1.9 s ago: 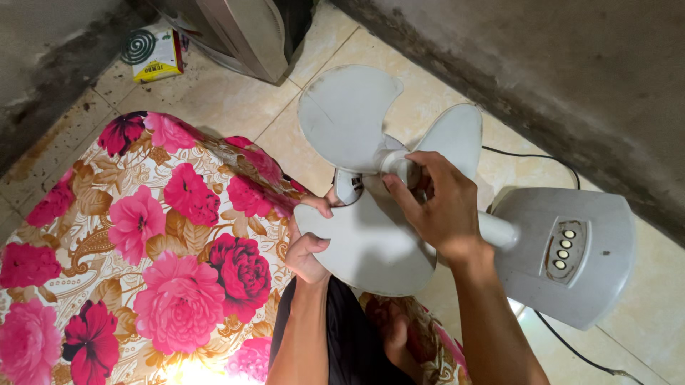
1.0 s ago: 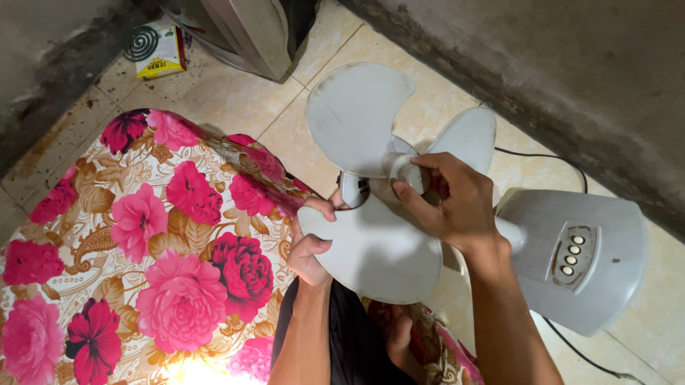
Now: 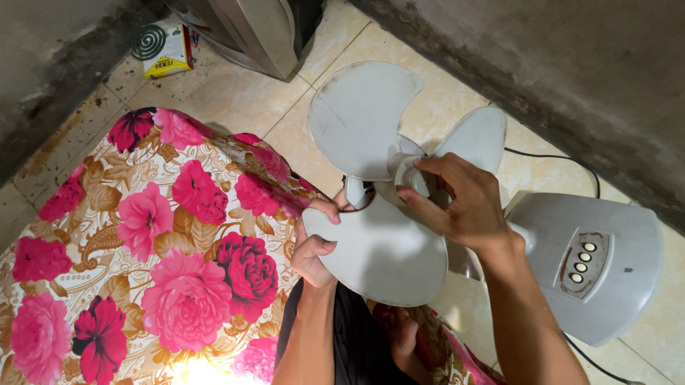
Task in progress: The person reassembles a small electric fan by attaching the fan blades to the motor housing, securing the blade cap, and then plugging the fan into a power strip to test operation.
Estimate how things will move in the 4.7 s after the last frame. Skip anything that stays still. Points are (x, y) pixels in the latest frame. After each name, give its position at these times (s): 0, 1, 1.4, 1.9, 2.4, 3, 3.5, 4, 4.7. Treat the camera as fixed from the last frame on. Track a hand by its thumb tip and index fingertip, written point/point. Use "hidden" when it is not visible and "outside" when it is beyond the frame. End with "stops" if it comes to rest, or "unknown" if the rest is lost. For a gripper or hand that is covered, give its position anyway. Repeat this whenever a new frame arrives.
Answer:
grey electric table fan: (458, 211) (461, 212) (460, 212) (458, 215) (456, 216) (460, 211) (457, 184) (473, 169) (486, 173)
left hand: (325, 251)/(335, 218) (324, 254)/(336, 224) (323, 253)/(335, 222) (318, 249)/(334, 221) (318, 251)/(334, 221) (329, 250)/(343, 217) (362, 247)/(369, 212) (425, 240)/(434, 207) (474, 235)/(471, 229)
right hand: (400, 196)/(418, 168) (403, 188)/(432, 160) (402, 189)/(427, 165) (399, 195)/(422, 170) (475, 181)/(481, 158) (602, 270)/(626, 265) (567, 265)/(584, 257) (505, 253)/(516, 238) (474, 249)/(476, 243)

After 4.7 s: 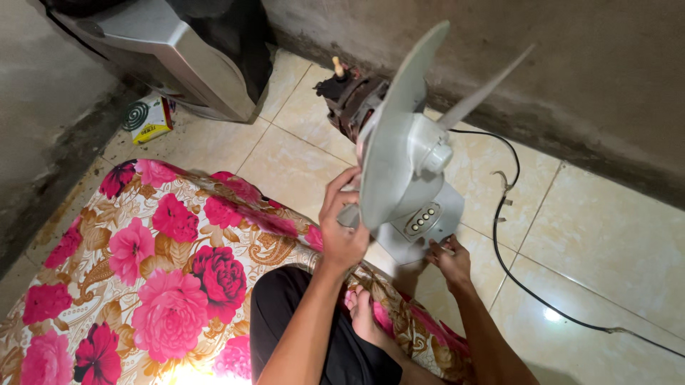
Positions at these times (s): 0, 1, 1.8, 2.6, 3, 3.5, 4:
grey electric table fan: (407, 166) (413, 183) (418, 186) (412, 191) (433, 194) (403, 174) (401, 168)
round grey blade cap: (436, 158) (436, 158) (449, 179) (450, 180) (372, 83) stops
left hand: (371, 208)/(364, 202) (390, 239)/(381, 222) (390, 251)/(394, 251) (391, 254)/(394, 260) (400, 299)/(386, 237) (390, 264)/(366, 187) (365, 227)/(373, 166)
right hand: (432, 240)/(437, 236) (447, 221)/(454, 207) (461, 209)/(470, 192) (451, 196)/(466, 189) (479, 192)/(476, 180) (418, 241)/(436, 229) (415, 232)/(435, 221)

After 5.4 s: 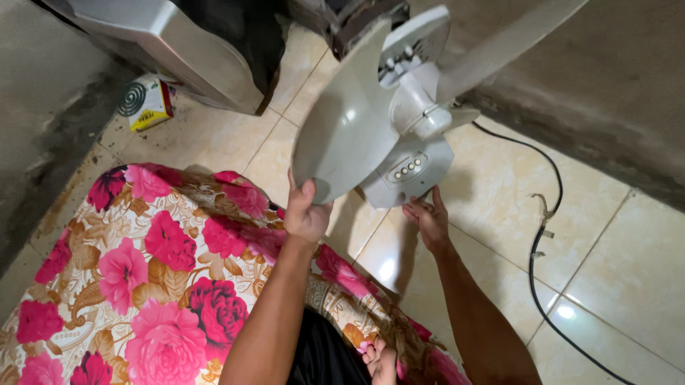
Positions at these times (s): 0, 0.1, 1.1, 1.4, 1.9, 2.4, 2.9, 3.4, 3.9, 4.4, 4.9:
grey electric table fan: (394, 123) (390, 119) (385, 112) (372, 119) stops
left hand: (306, 184)/(313, 147) (302, 181)/(313, 144) (293, 206)/(283, 144) (316, 236)/(293, 182) (403, 266)/(395, 211) (514, 297)/(516, 241) (680, 368)/outside outside outside outside outside
right hand: (413, 199)/(435, 185) (411, 198)/(433, 183) (417, 208)/(437, 187) (439, 224)/(454, 201) (474, 253)/(477, 230) (563, 296)/(565, 266) outside outside outside outside outside

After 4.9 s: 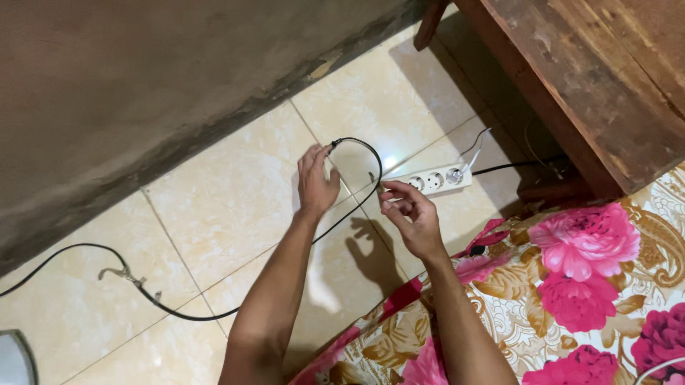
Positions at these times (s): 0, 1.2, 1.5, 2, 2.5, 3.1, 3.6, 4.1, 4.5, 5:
black power plug with cord: (330, 147) (369, 174) (403, 179) (410, 185) (414, 188) (420, 180) (423, 181) (418, 185) (404, 180) (390, 177)
white power strip: (428, 182) (428, 182) (428, 182) (428, 182) (440, 179) (446, 176) (448, 176) (444, 179) (435, 175) (432, 176)
left hand: (334, 170)/(329, 145) (368, 186)/(371, 170) (402, 186)/(403, 174) (404, 191)/(411, 174) (403, 209)/(399, 173) (414, 195)/(410, 163) (414, 197)/(416, 163) (413, 195)/(414, 163) (406, 194)/(399, 162) (391, 198)/(389, 165)
right hand: (386, 206)/(387, 182) (425, 189)/(431, 174) (420, 197)/(424, 172) (410, 196)/(416, 177) (420, 189)/(426, 182) (430, 182)/(437, 173) (431, 185)/(435, 175) (423, 186)/(428, 177) (418, 193)/(417, 171) (427, 183)/(423, 167)

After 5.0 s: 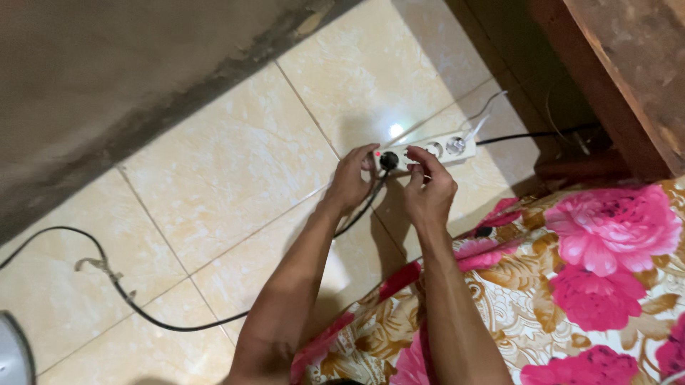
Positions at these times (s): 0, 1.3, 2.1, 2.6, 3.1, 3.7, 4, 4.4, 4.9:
grey electric table fan: (13, 351) (13, 351) (13, 351) (13, 351) (13, 351) outside outside outside outside
white power strip: (425, 153) (399, 136) (399, 136) (399, 136) hidden hidden hidden hidden hidden
left hand: (380, 182)/(376, 146) (169, 218)/(190, 202) outside outside outside outside outside outside outside
right hand: (419, 166)/(413, 147) (278, 168)/(276, 156) (28, 328)/(23, 313) outside outside outside outside outside outside

